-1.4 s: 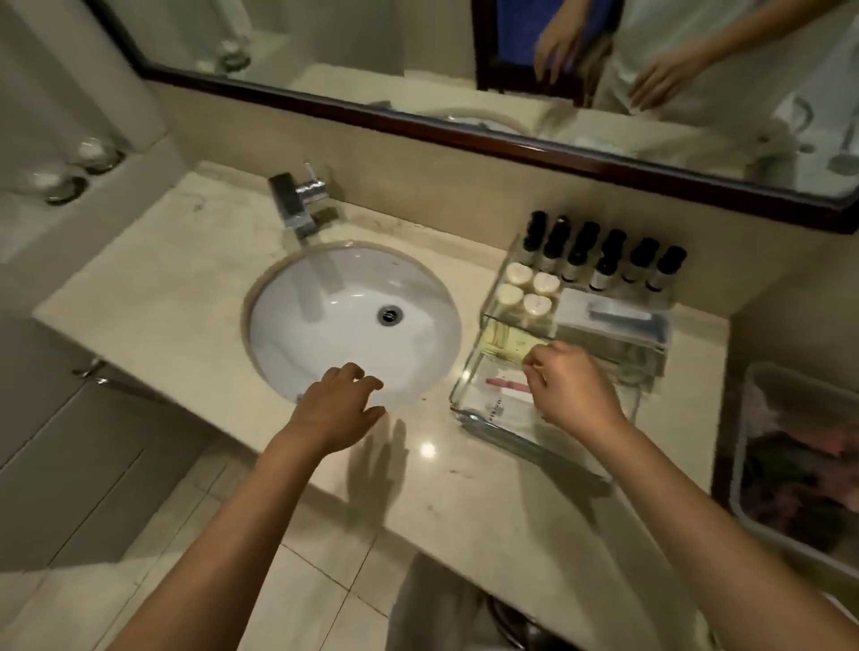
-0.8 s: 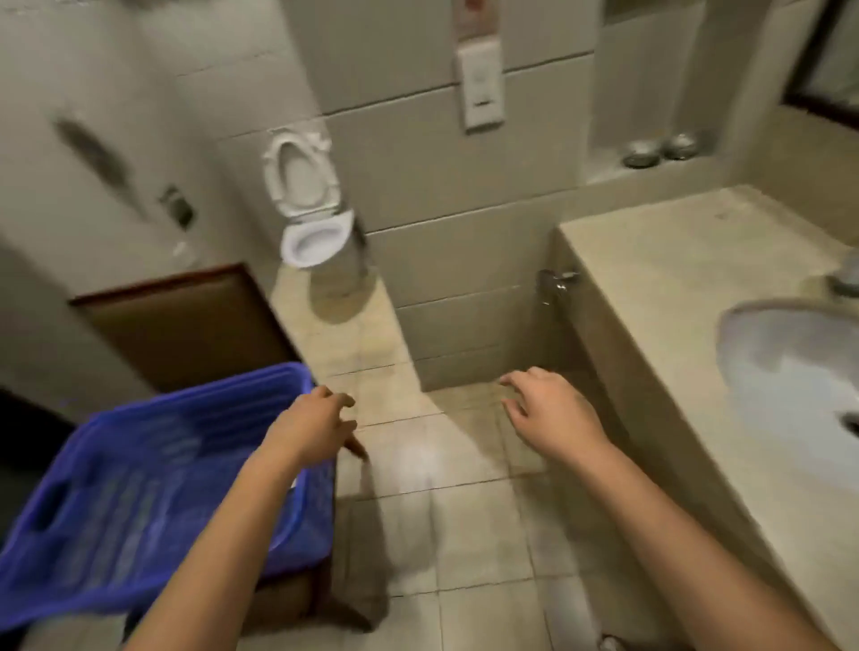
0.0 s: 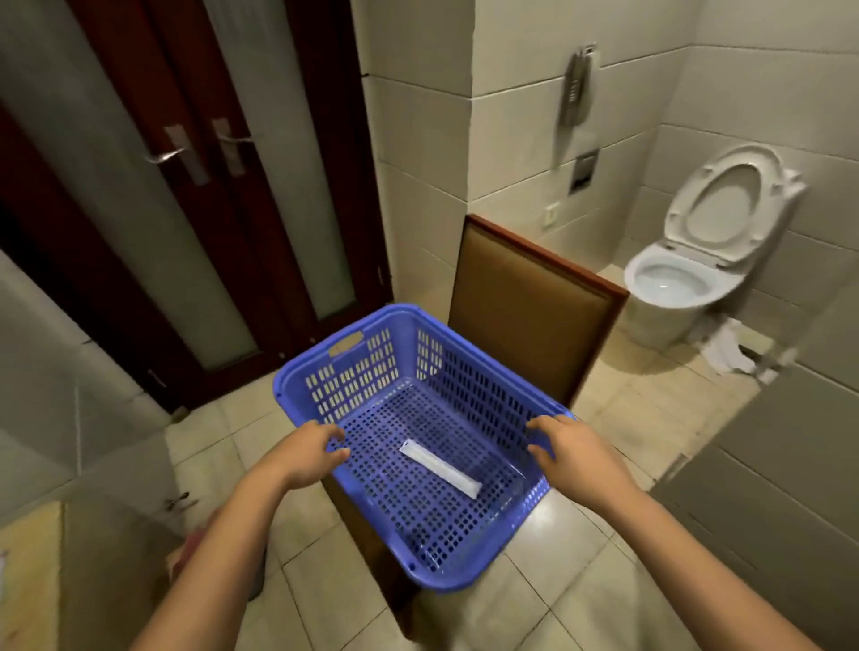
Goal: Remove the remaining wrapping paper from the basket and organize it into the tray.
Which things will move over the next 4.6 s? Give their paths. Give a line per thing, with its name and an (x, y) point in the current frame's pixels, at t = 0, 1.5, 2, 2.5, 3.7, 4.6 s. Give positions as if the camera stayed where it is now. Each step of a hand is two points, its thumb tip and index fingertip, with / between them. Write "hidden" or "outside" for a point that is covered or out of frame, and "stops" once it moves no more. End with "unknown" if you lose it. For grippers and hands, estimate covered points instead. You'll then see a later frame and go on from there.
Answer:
long white paper packet: (440, 468) (436, 472) (435, 468) (468, 407) hidden hidden
left hand: (349, 447)/(344, 432) (428, 484)/(426, 493) (411, 451)/(416, 437) (439, 404)/(436, 394) unknown
right hand: (527, 437)/(525, 415) (453, 483)/(459, 474) (441, 474)/(452, 465) (485, 406)/(491, 404) unknown

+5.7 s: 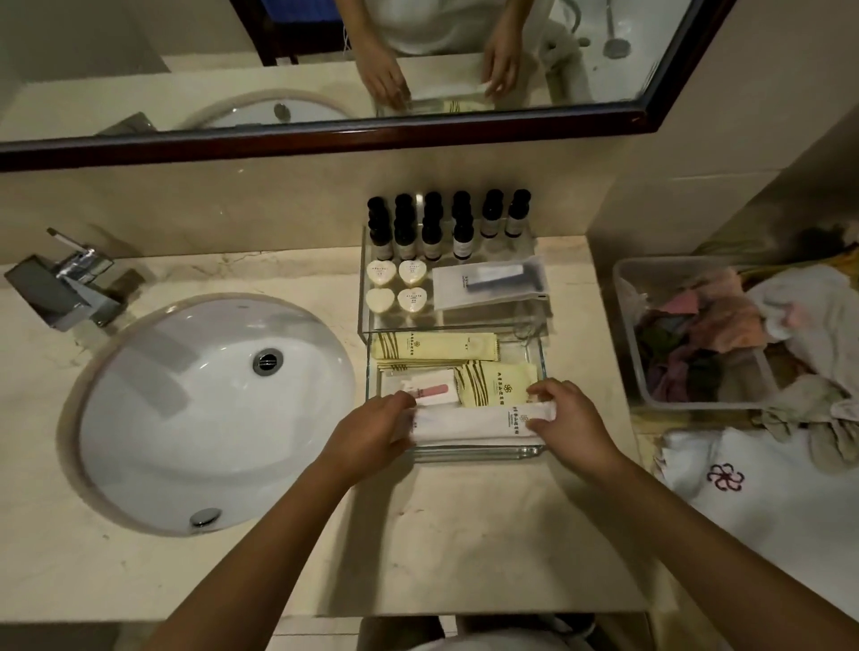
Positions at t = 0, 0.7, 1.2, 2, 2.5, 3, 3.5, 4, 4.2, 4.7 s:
long white paper packet: (475, 421) (463, 359) (468, 379) (461, 430) stops
left hand: (415, 436)/(416, 398) (480, 370)/(480, 366) (425, 357)/(407, 314) (423, 412)/(436, 388) (376, 510)/(403, 450) (397, 495)/(409, 439) (391, 425)/(363, 407) (407, 461)/(374, 414) (404, 454)/(379, 414) (400, 449)/(373, 409)
right hand: (529, 418)/(526, 389) (486, 340)/(502, 323) (493, 409)/(485, 376) (501, 418)/(497, 405) (510, 484)/(500, 450) (513, 491)/(502, 444) (524, 414)/(546, 398) (518, 453)/(544, 395) (520, 454)/(539, 404) (523, 455)/(540, 402)

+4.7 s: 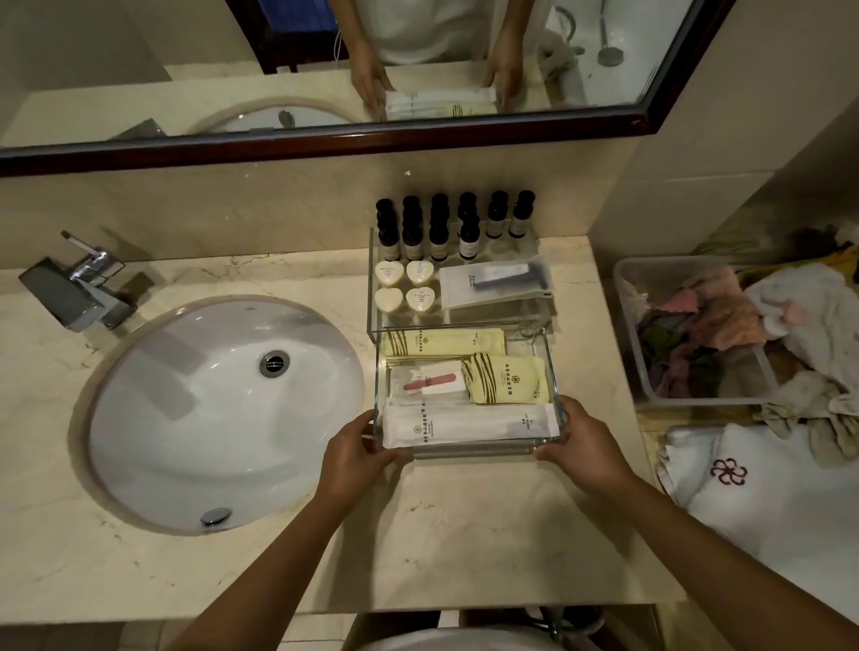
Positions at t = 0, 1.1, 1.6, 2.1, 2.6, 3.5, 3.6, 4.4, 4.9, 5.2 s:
long white paper packet: (470, 423) (469, 426) (470, 399) (467, 380) (467, 373) (461, 348) (460, 343) (459, 336) (459, 331) (457, 322)
clear drawer tray with toiletry packets: (466, 385) (465, 389) (466, 364) (463, 349) (464, 344) (460, 322) (460, 318) (458, 312) (459, 308) (457, 301)
left hand: (411, 445)/(383, 407) (386, 382)/(399, 378) (383, 359)/(390, 350) (421, 378)/(394, 359) (421, 381)/(383, 347) (403, 339)/(373, 334) (414, 342)/(375, 329) (405, 337)/(365, 348) (402, 334)/(374, 350) (406, 336)/(382, 351)
right hand: (532, 449)/(547, 398) (552, 382)/(534, 373) (549, 355)/(543, 341) (532, 362)/(538, 344) (527, 385)/(536, 366) (519, 348)/(533, 345) (518, 343)/(530, 342) (522, 336)/(526, 333) (515, 325)/(531, 328) (516, 328)/(540, 324)

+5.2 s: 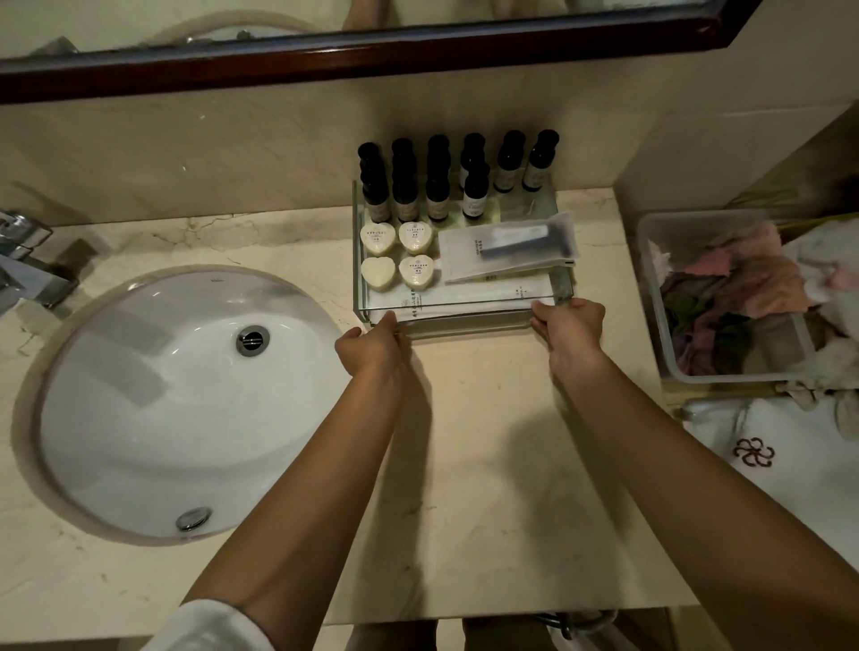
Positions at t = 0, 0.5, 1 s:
left hand: (399, 314)/(372, 330) (395, 314)/(386, 328) (381, 306)/(380, 334)
right hand: (530, 303)/(557, 296) (530, 311)/(537, 323) (521, 293)/(537, 303)

